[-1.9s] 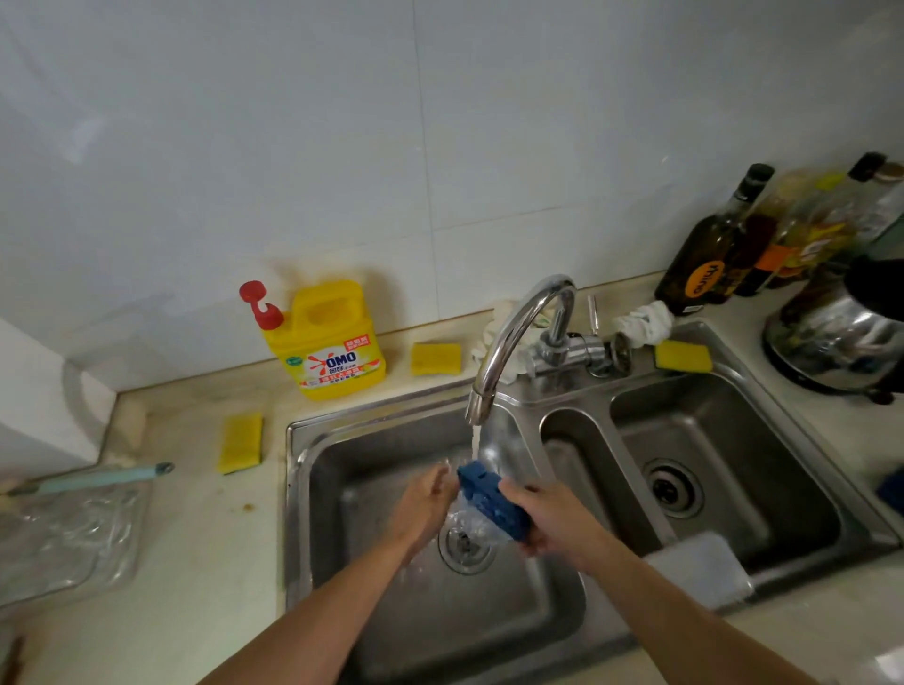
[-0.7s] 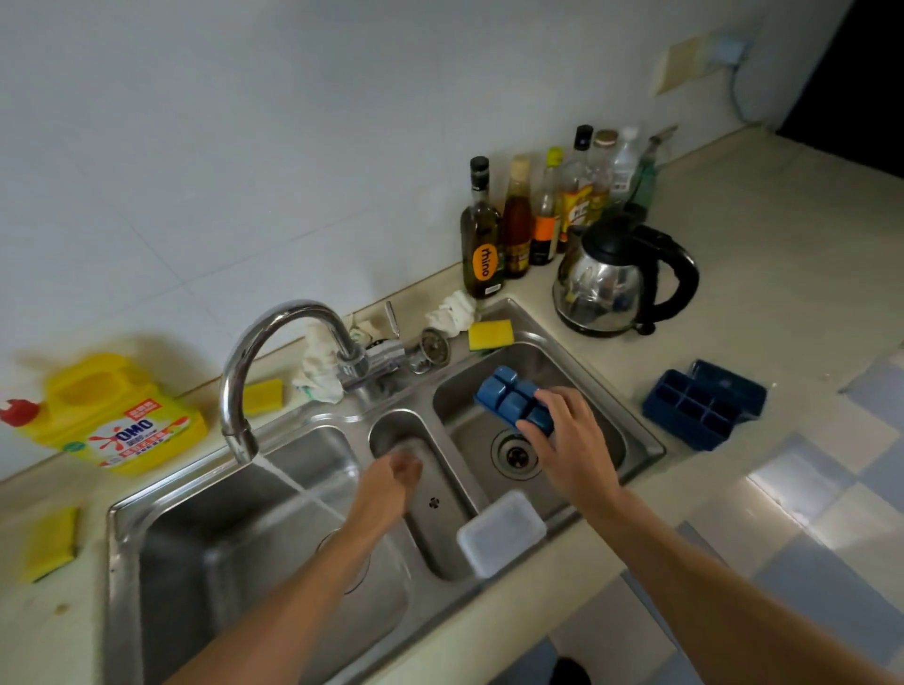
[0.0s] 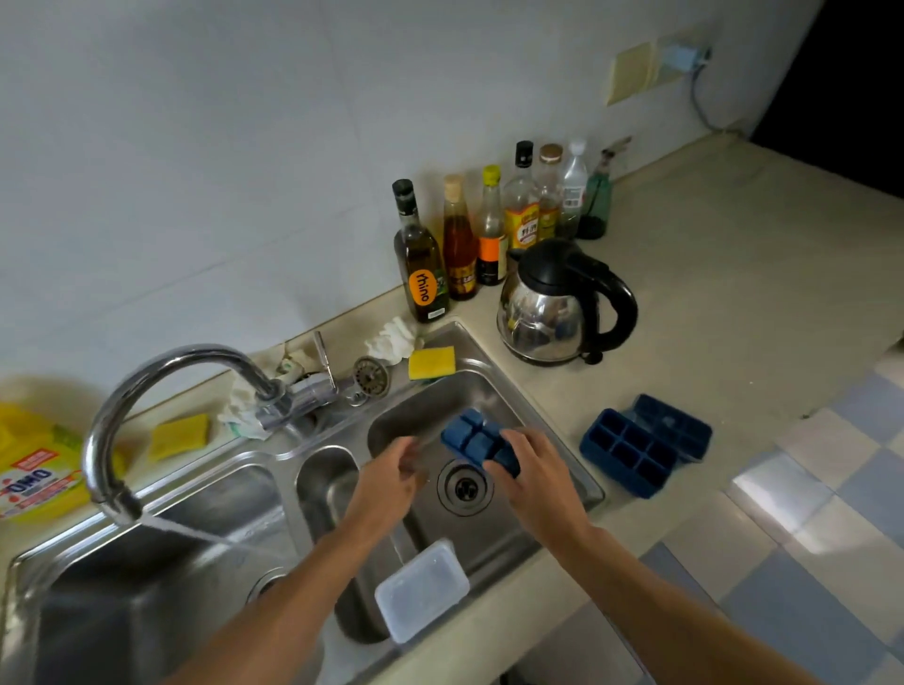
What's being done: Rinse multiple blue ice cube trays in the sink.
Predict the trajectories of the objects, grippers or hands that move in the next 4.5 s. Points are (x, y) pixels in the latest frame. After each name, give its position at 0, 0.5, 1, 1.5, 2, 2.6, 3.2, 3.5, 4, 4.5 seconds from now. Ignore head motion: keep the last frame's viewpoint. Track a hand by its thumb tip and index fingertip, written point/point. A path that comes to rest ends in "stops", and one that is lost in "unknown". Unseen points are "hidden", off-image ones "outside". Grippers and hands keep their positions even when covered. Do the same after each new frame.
blue ice cube tray: (480, 442) (505, 422) (622, 442) (622, 450) (630, 448) (614, 447) stops
blue ice cube tray: (671, 427) (671, 427) (673, 426) (648, 427) (659, 399) (389, 471) (227, 530) (213, 526) (184, 554) (221, 527)
translucent plastic tray lid: (672, 422) (672, 422) (679, 421) (658, 421) (674, 392) (380, 473) (176, 533) (162, 522) (161, 509) (269, 537)
left hand: (423, 472)/(421, 441) (470, 408)/(472, 395) (582, 418)/(591, 418) (601, 415)/(586, 406) (666, 478)/(605, 408) (342, 470)/(395, 464) (177, 515)/(228, 517) (166, 510)/(212, 517) (133, 526)/(168, 552) (183, 499)/(209, 523)
right hand: (487, 460)/(499, 431) (524, 406)/(514, 416) (679, 383)/(678, 387) (675, 455)/(666, 406) (685, 428)/(677, 373) (376, 519)/(385, 456) (175, 565)/(205, 539) (169, 542)/(192, 532) (187, 521)/(233, 495) (318, 563)/(339, 503)

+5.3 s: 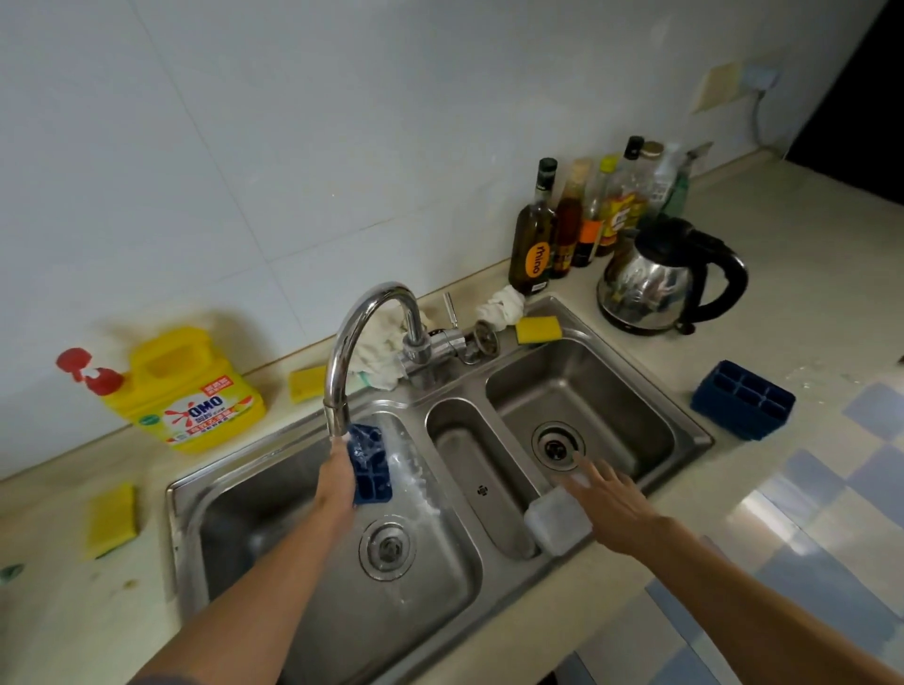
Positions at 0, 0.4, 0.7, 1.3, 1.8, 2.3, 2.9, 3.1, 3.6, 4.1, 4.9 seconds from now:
blue ice cube tray: (369, 465) (361, 470) (350, 469) (375, 443) (351, 451) (336, 446) (340, 443) (347, 443) (342, 432) (356, 454) (353, 459)
left hand: (346, 436)/(367, 449) (339, 428)/(366, 448) (321, 433)/(360, 441) (354, 466)/(369, 461) (324, 457)/(334, 448) (309, 453)/(317, 443) (341, 458)/(351, 447) (333, 450)/(345, 443) (348, 458)/(354, 435) (340, 461)/(351, 444) (280, 445)/(333, 448)
right hand: (598, 524)/(557, 466) (471, 480)/(462, 429) (366, 474)/(373, 454) (388, 425)/(387, 416) (374, 459)/(369, 445) (356, 457)/(353, 437) (362, 451)/(366, 439) (370, 463)/(363, 455) (357, 451)/(349, 440) (351, 444)/(350, 423) (377, 417)/(366, 437)

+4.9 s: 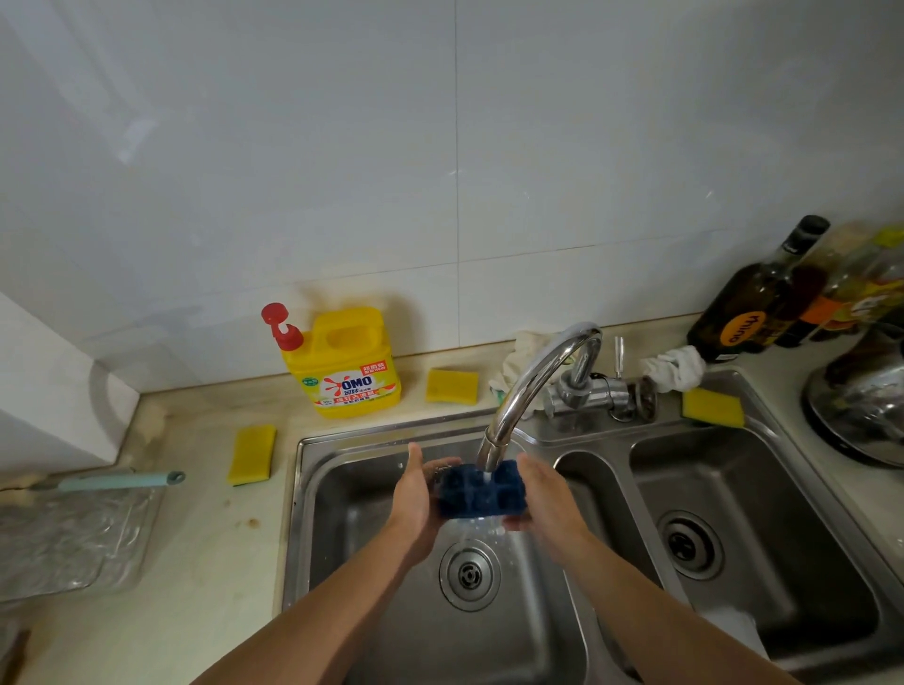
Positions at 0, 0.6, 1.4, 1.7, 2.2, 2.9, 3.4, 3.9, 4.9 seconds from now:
blue ice cube tray: (482, 490) (508, 476) (462, 475) (485, 475) (518, 470) (486, 482) (509, 490) (511, 487) (526, 515)
left hand: (414, 447)/(461, 467) (437, 444)/(497, 464) (405, 433)/(442, 453) (423, 438)/(463, 455) (452, 443)/(502, 465) (440, 445)/(470, 466) (480, 461)/(490, 479) (480, 459)/(490, 476) (466, 516)/(472, 525)
right hand: (520, 456)/(503, 473) (548, 436)/(523, 452) (497, 443)/(470, 457) (521, 431)/(503, 448) (563, 419)/(538, 442) (520, 441)/(502, 460) (604, 402)/(596, 426) (604, 344)/(603, 347) (523, 519)/(531, 508)

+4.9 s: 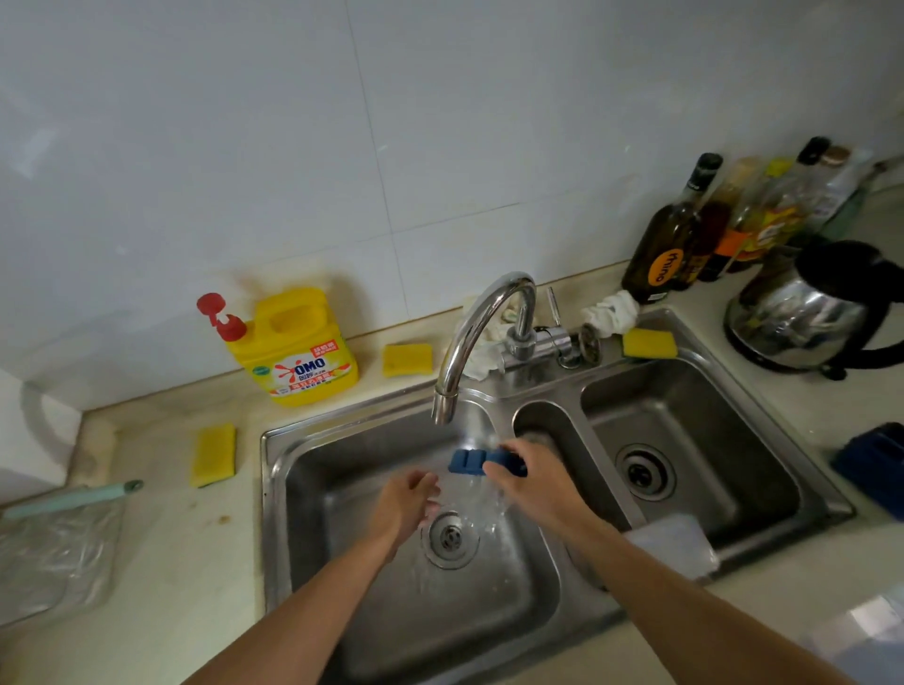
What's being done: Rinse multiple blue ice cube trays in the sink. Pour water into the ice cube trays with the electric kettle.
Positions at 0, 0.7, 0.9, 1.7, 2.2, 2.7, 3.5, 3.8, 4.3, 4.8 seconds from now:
blue ice cube tray: (879, 462) (879, 462) (879, 462) (879, 462) (879, 462) (857, 460) outside stops
blue ice cube tray: (486, 462) (650, 337) (700, 387) (727, 442) (732, 423) (686, 440) (644, 467) (642, 469) (653, 461) (649, 468)
dark blue ice cube tray stack: (866, 476) (866, 476) (866, 476) (866, 476) (866, 476) (830, 467) outside stops
left hand: (432, 474)/(440, 482) (507, 461)/(508, 473) (552, 451)/(555, 468) (685, 456)/(679, 443) (740, 444)/(736, 390) (726, 460)/(697, 421) (675, 479)/(647, 446) (670, 477)/(641, 444) (683, 458)/(653, 431) (710, 412)/(699, 418)
right hand: (483, 465)/(491, 456) (657, 373)/(678, 335) (702, 415)/(720, 382) (754, 457)/(746, 434) (783, 385)/(767, 415) (871, 470)/(861, 417) (765, 438)/(773, 404) (753, 447)/(771, 412) (779, 420)/(783, 393) outside

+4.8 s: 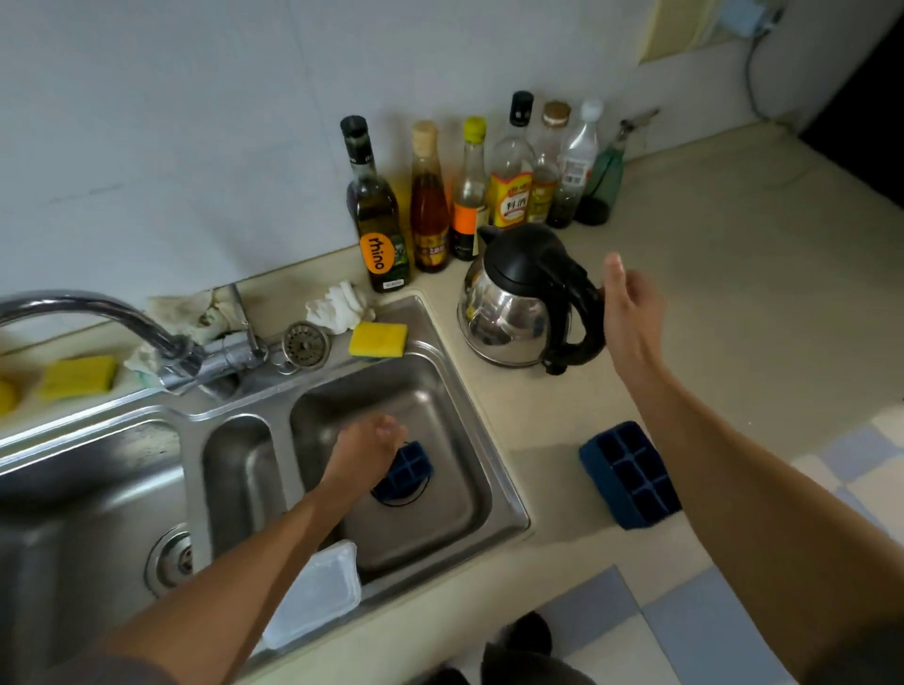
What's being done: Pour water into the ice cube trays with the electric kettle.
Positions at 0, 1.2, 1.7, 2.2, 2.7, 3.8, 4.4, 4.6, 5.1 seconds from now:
steel electric kettle with black handle: (521, 298) (499, 418) (497, 511) (476, 500) (468, 495) (475, 494) (479, 494) (480, 494) (495, 492)
left hand: (398, 426)/(396, 431) (392, 458)/(400, 465) (415, 535)/(437, 520) (382, 538)/(409, 522) (375, 534)/(404, 526) (381, 531)/(407, 522) (383, 531)/(410, 522) (386, 530)/(411, 523) (398, 523)/(427, 518)
right hand: (612, 256)/(600, 290) (556, 404)/(544, 468) (525, 477)/(549, 545) (435, 459)/(470, 515) (397, 439)/(436, 490) (391, 429)/(434, 475) (394, 428)/(438, 474) (397, 426)/(440, 473) (415, 420)/(458, 468)

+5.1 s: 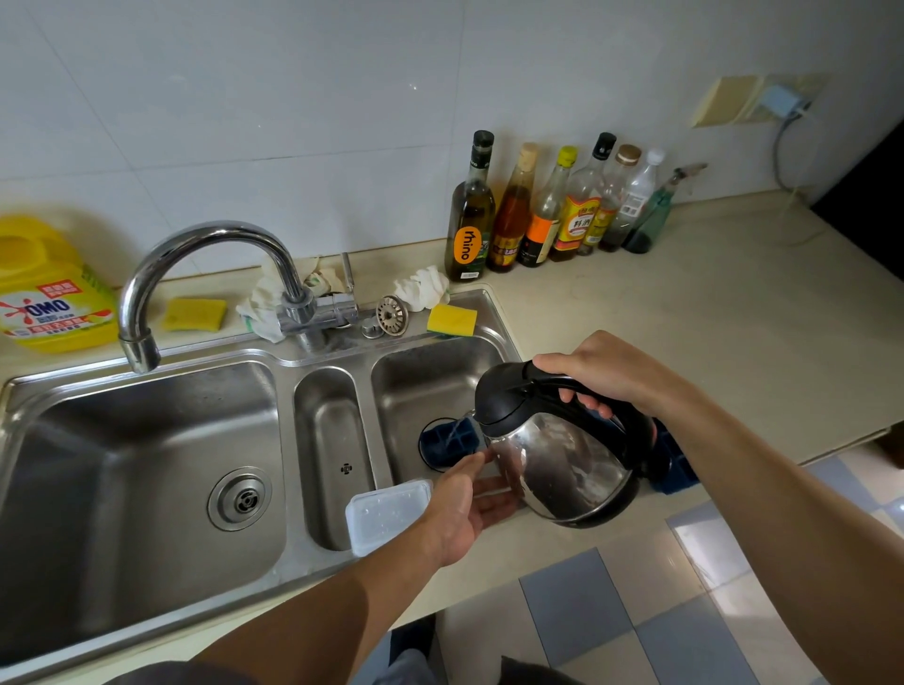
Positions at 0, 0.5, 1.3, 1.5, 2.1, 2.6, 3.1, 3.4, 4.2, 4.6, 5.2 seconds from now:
steel electric kettle with black handle: (559, 446) (574, 447) (584, 445) (583, 445) (579, 437) (571, 435) (565, 431) (559, 432) (544, 431) (540, 434) (536, 436)
left hand: (483, 457)/(505, 457) (494, 454)/(515, 457) (503, 446)/(521, 452) (504, 444)/(522, 451) (500, 433)/(518, 442) (491, 433)/(511, 443) (486, 430)/(506, 439) (482, 432)/(504, 441) (467, 435)/(491, 444) (461, 438)/(487, 448) (459, 443)/(482, 453)
right hand: (533, 355)/(561, 398) (550, 354)/(576, 395) (562, 349)/(586, 393) (561, 349)/(585, 391) (559, 340)/(581, 384) (550, 338)/(572, 382) (543, 336)/(563, 378) (535, 337)/(558, 379) (514, 335)/(540, 378) (508, 339)/(534, 381) (501, 341)/(528, 383)

